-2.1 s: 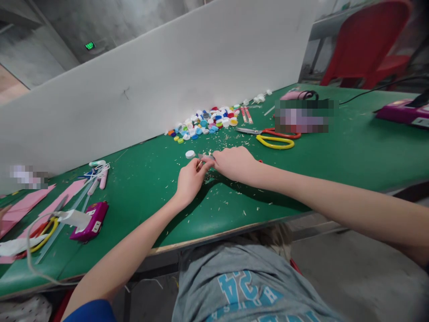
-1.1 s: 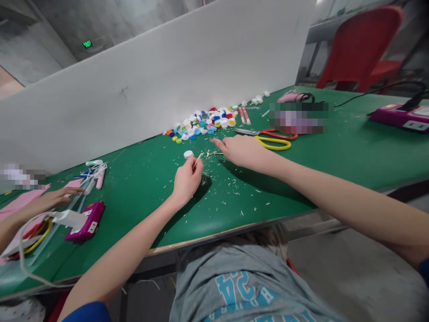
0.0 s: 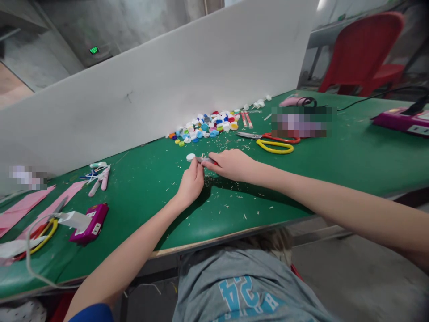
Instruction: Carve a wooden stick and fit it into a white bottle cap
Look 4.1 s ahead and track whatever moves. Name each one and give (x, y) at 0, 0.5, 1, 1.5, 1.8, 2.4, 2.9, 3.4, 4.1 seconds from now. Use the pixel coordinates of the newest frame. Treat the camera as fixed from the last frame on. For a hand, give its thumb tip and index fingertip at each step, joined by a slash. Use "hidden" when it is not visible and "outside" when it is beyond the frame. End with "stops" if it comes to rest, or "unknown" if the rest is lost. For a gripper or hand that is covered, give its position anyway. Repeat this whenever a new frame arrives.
left hand: (201, 162)/(202, 169) (202, 160)/(205, 167) (207, 163)/(206, 169) (212, 165)/(206, 169) (211, 164)/(206, 167) (211, 164)/(207, 169) (210, 162)/(206, 171) (211, 160)/(207, 171) (211, 164)/(205, 173)

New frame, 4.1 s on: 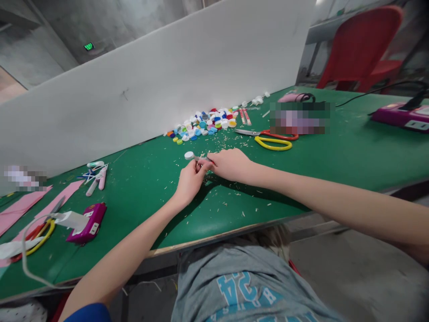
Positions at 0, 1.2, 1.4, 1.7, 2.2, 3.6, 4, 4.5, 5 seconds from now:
short wooden stick: hidden hidden (197, 159) (196, 158) (201, 161) hidden (201, 165) (199, 160) (177, 147)
red utility knife: (209, 159) (231, 161) (230, 156) (229, 150) (227, 140) (234, 135) (226, 137) (235, 135) (235, 135)
left hand: (209, 162)/(203, 171) (207, 155)/(202, 170) (203, 157)/(191, 173) (200, 157)/(195, 170) (201, 162)/(201, 173) unknown
right hand: (207, 162)/(212, 165) (207, 159)/(210, 160) (222, 134)/(227, 140) (229, 120)/(237, 134) (219, 142)/(230, 149) (237, 143)/(241, 144) (228, 148)/(231, 150) (226, 157)/(234, 160) (228, 161)/(233, 164)

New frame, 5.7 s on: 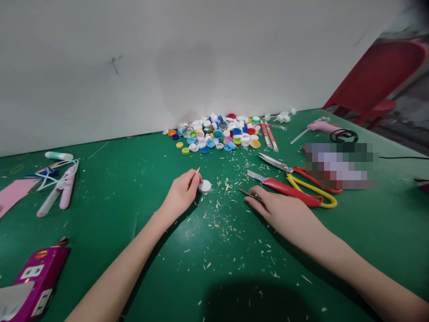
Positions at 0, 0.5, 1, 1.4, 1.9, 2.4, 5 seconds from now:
short wooden stick: (196, 173) (198, 175) (203, 177) (194, 170) (197, 172) (193, 170) (201, 158)
white bottle cap: (205, 186) (209, 200) stops
thin metal rod: (246, 193) (231, 196) (213, 200) (208, 198) hidden hidden hidden
left hand: (200, 174)/(201, 184) (202, 178)/(203, 188) (204, 181)/(204, 190) (196, 172)/(200, 181) (200, 174)/(201, 185) (197, 175)/(196, 184) (200, 155)/(209, 170)
right hand: (251, 197)/(252, 197) (227, 201)/(226, 205) (222, 199)/(229, 206) (216, 194)/(224, 199) (214, 196)/(222, 200) (210, 199)/(214, 204) unknown

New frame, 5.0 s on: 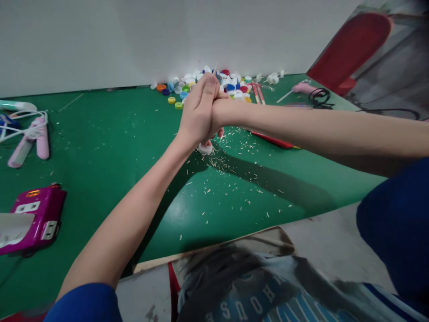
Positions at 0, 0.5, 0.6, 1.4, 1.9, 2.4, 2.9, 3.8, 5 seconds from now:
short wooden stick: (214, 72) (217, 78) (215, 80) (185, 87) (227, 106) (240, 109) (228, 102) (230, 105) (253, 116)
white bottle cap: (205, 148) (205, 148) (205, 148) (212, 144) (223, 139) (230, 139) (219, 134) (221, 139) (237, 142)
thin metal rod: hidden hidden hidden (221, 139) (225, 137) (229, 134) (233, 132) hidden hidden
left hand: (217, 59)/(217, 95) (217, 79)/(218, 99) (212, 68)/(217, 98) (189, 89)/(191, 107) (229, 106)/(229, 125) (243, 111)/(240, 123) (231, 105)/(231, 121) (232, 106)/(230, 126) (253, 117)/(245, 134)

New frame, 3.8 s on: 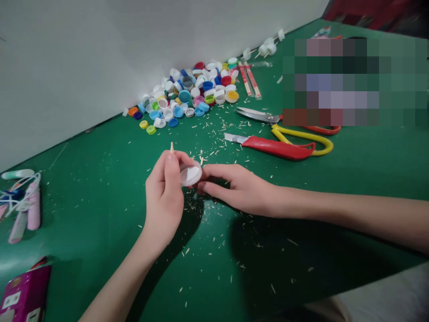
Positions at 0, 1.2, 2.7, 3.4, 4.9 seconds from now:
short wooden stick: (172, 149) (200, 162) (172, 174) stops
white bottle cap: (190, 175) (209, 180) (215, 150) (229, 145) (239, 159)
thin metal rod: hidden hidden (208, 164) (208, 153) (226, 170)
left hand: (172, 152)/(188, 168) (201, 165)/(205, 181) (214, 176)/(204, 181) (200, 168)/(198, 170) (218, 179)/(224, 178)
right hand: (200, 186)/(196, 190) (207, 163)/(221, 183) (210, 152)/(223, 161) (219, 153)/(231, 162) (229, 162)/(238, 173)

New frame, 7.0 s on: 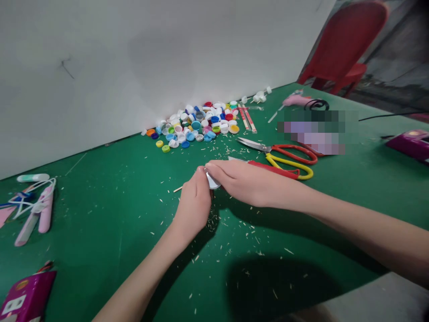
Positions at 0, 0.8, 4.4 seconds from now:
left hand: (201, 165)/(209, 191) (199, 165)/(211, 188) (198, 153)/(204, 171)
right hand: (208, 169)/(216, 185) (200, 163)/(214, 181) (196, 155)/(201, 170)

